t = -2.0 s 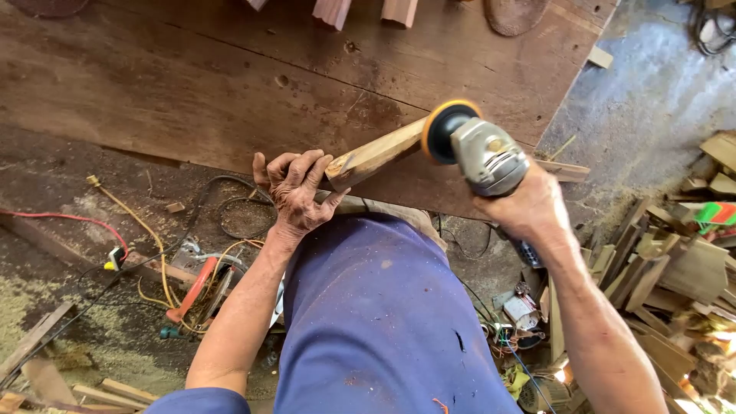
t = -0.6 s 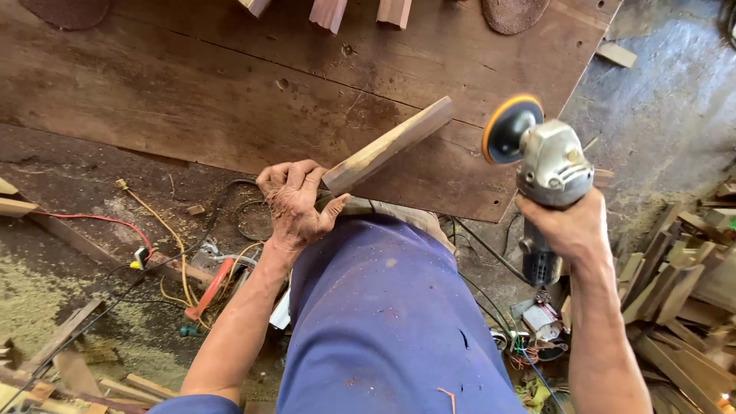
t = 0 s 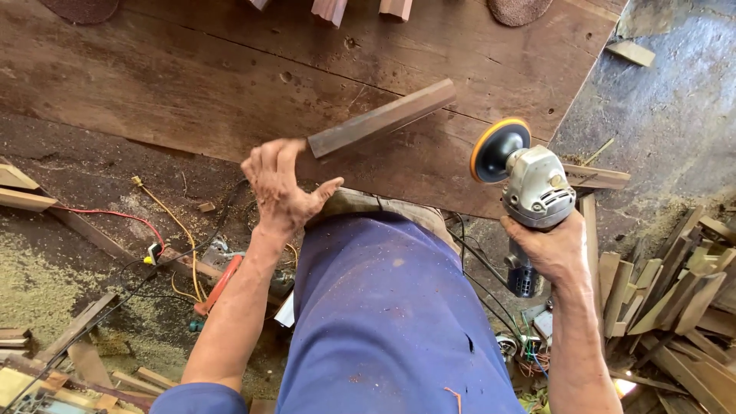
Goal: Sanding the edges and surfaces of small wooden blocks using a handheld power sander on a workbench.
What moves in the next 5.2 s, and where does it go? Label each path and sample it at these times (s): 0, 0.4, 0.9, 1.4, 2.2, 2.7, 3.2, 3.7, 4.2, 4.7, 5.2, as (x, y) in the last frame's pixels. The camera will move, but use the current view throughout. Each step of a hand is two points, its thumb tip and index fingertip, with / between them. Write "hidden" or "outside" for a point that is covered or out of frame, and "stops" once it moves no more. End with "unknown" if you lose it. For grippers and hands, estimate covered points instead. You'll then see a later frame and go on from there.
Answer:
silver power sander with orange-rimmed disc: (536, 192) (523, 200) (517, 208) (518, 207) (467, 201) (425, 200) (410, 198) (407, 194) (384, 202) (447, 185) (489, 174)
faceted brown wooden block with pale side: (382, 118) (385, 130) (390, 152) (392, 141) (381, 146) (378, 149) (381, 148) stops
left hand: (341, 182)/(302, 151) (347, 175)/(336, 146) (349, 180)/(336, 150) (352, 176)/(339, 139) (339, 171)/(327, 146) (339, 171)/(326, 148) (337, 172)/(325, 152) (333, 169)/(323, 153) (324, 171)/(320, 154) (330, 169)/(326, 150) (336, 176)/(328, 150)
right hand: (495, 221)/(520, 204) (483, 228)/(507, 211) (478, 233)/(500, 220) (479, 232)/(502, 219) (437, 238)/(471, 213) (407, 241)/(440, 209) (393, 238)/(429, 205) (394, 233)/(428, 206) (380, 238)/(413, 210) (416, 228)/(450, 202) (460, 213)/(484, 194)

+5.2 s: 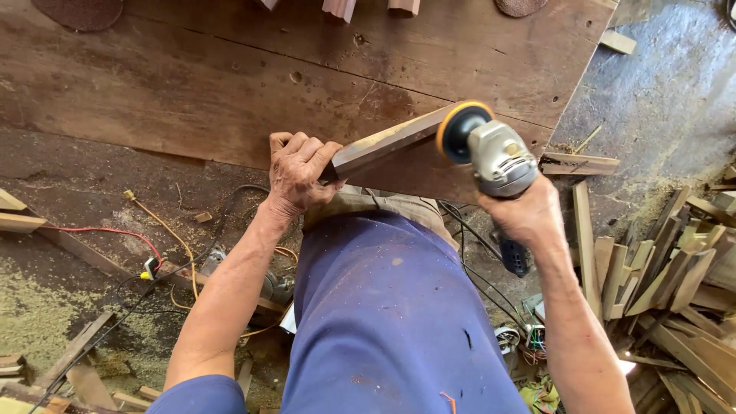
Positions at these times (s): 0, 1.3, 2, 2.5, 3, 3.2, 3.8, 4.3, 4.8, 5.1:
silver power sander with orange-rimmed disc: (501, 162) (453, 152) (402, 201) (400, 197) (398, 198) (396, 200) (421, 192) (440, 184) (539, 142) (616, 162)
faceted brown wooden block with pale side: (398, 139) (392, 137) (395, 136) (393, 134) (394, 134) (394, 134) (394, 135) (397, 133) (398, 137) (428, 142)
left hand: (349, 173)/(341, 148) (346, 173)/(339, 145) (341, 160)/(339, 148) (338, 157)/(339, 147) (339, 160)/(338, 145) (337, 158)/(338, 146) (346, 167)/(341, 145) (347, 173)/(341, 144) (350, 172)/(341, 148) (354, 198)/(329, 140)
right hand: (476, 202)/(497, 182) (435, 190)/(467, 164) (405, 237)/(432, 206) (409, 231)/(432, 202) (408, 230)/(429, 201) (408, 232)/(427, 202) (420, 228)/(449, 201) (434, 219)/(463, 192) (507, 174)/(529, 159) (559, 174)/(569, 174)

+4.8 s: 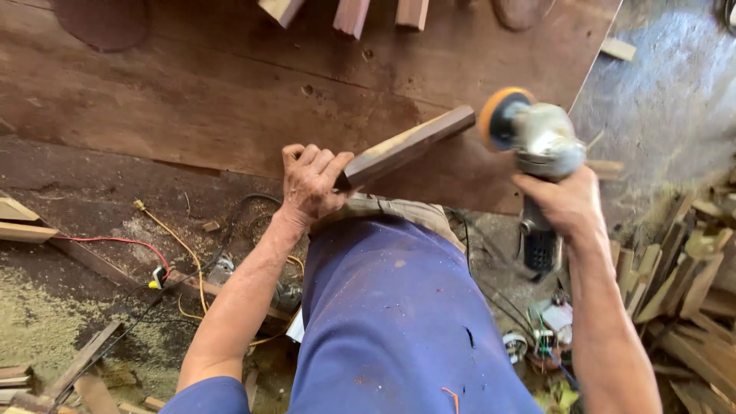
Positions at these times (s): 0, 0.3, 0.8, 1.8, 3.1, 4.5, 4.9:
silver power sander with orange-rimmed disc: (544, 149) (620, 168) (391, 183) (312, 226) (357, 139) (406, 179) (398, 175)
faceted brown wooden block with pale side: (407, 146) (437, 150) (437, 150) (406, 140) (426, 144) stops
left hand: (359, 179)/(351, 157) (365, 204)/(340, 149) (422, 234)/(415, 199) (349, 255)/(302, 214) (363, 180)/(345, 103) (401, 225)/(402, 154) (394, 220)/(391, 149)
right hand: (513, 181)/(534, 166) (565, 181)/(574, 181) (417, 264)/(430, 195) (412, 195)/(438, 170) (428, 187)/(454, 166) stops

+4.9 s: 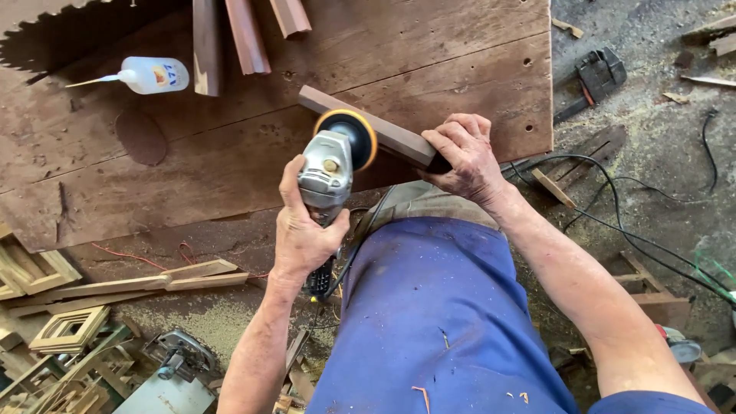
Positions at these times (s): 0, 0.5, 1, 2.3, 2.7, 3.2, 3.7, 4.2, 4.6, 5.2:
silver power sander with orange-rimmed disc: (325, 176) (382, 191) (385, 192) (276, 163) (277, 164) (342, 182) (390, 192) (367, 183) (274, 170) (278, 203)
left hand: (348, 216)/(300, 158) (383, 235)/(359, 173) (386, 237)/(360, 177) (306, 194)/(246, 145) (311, 197)/(248, 147) (360, 221)/(317, 165) (392, 234)/(366, 173) (377, 227)/(340, 171) (310, 198)/(243, 155) (312, 226)/(244, 189)
right hand: (412, 168)/(424, 136) (417, 161)/(425, 135) (421, 158)/(425, 137) (416, 167)/(423, 136) (416, 167)/(423, 135) (418, 167)/(425, 136) (416, 163)/(424, 139) (415, 169)/(428, 140) (421, 171)/(426, 139) (440, 143)/(439, 138)

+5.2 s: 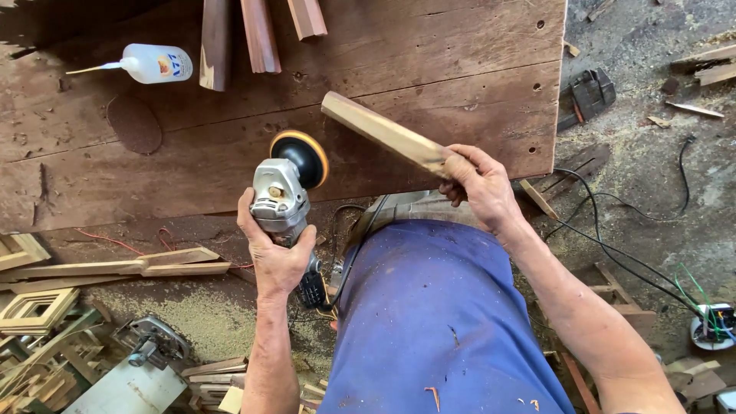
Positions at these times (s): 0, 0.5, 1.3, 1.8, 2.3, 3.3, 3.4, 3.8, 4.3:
silver power sander with orange-rimmed disc: (282, 204) (300, 197) (303, 158) (337, 168) (399, 187) (419, 191) stops
left hand: (314, 229)/(249, 188) (331, 227)/(269, 181) (330, 194)/(272, 137) (357, 211)/(311, 149) (394, 232)/(377, 164) (407, 235)/(406, 169) stops
right hand: (447, 155)/(445, 149) (454, 144)/(457, 134) stops

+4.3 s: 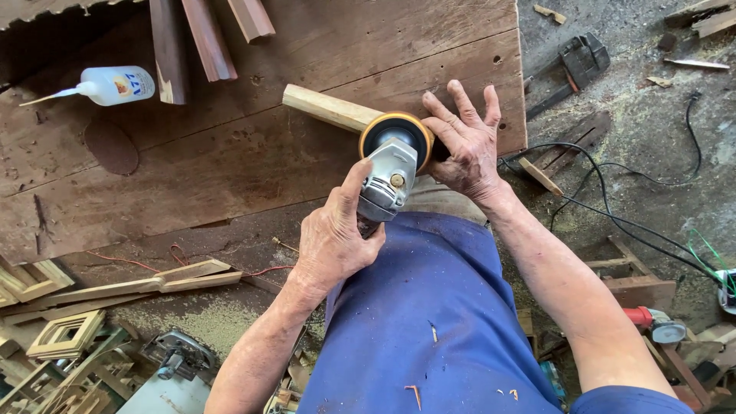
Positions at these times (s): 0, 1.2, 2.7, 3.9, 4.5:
silver power sander with orange-rimmed disc: (388, 181) (296, 160) (370, 180) (278, 167) (306, 173)
left hand: (380, 230)/(366, 160) (322, 199)/(263, 141) (369, 225)/(343, 163) (313, 205)/(249, 149) (329, 212)/(277, 155)

